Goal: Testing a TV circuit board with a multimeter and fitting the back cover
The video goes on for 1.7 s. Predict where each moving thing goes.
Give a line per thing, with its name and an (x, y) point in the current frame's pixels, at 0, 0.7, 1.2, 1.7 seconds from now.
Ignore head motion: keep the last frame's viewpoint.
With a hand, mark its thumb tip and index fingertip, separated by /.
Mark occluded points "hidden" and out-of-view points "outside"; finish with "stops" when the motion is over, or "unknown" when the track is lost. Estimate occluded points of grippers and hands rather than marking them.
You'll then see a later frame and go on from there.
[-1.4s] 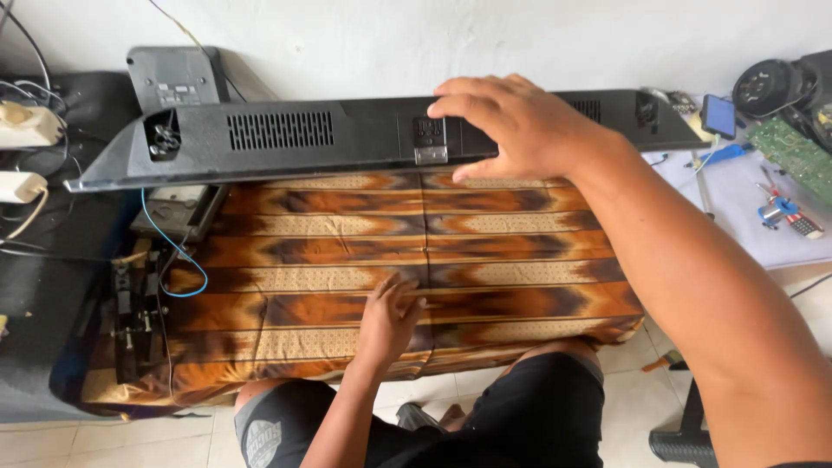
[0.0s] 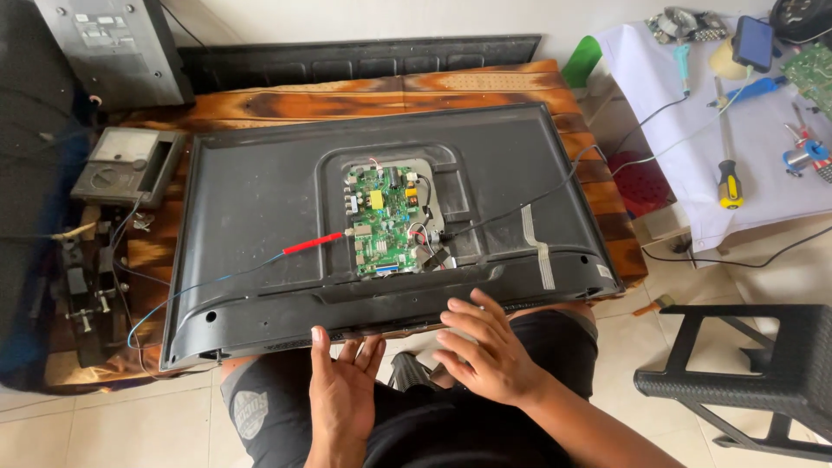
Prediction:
left hand: (314, 333)/(345, 323) (308, 325)/(328, 331) (305, 314)/(325, 338) (313, 313)/(331, 337)
right hand: (435, 352)/(440, 335) (465, 350)/(465, 348) unknown

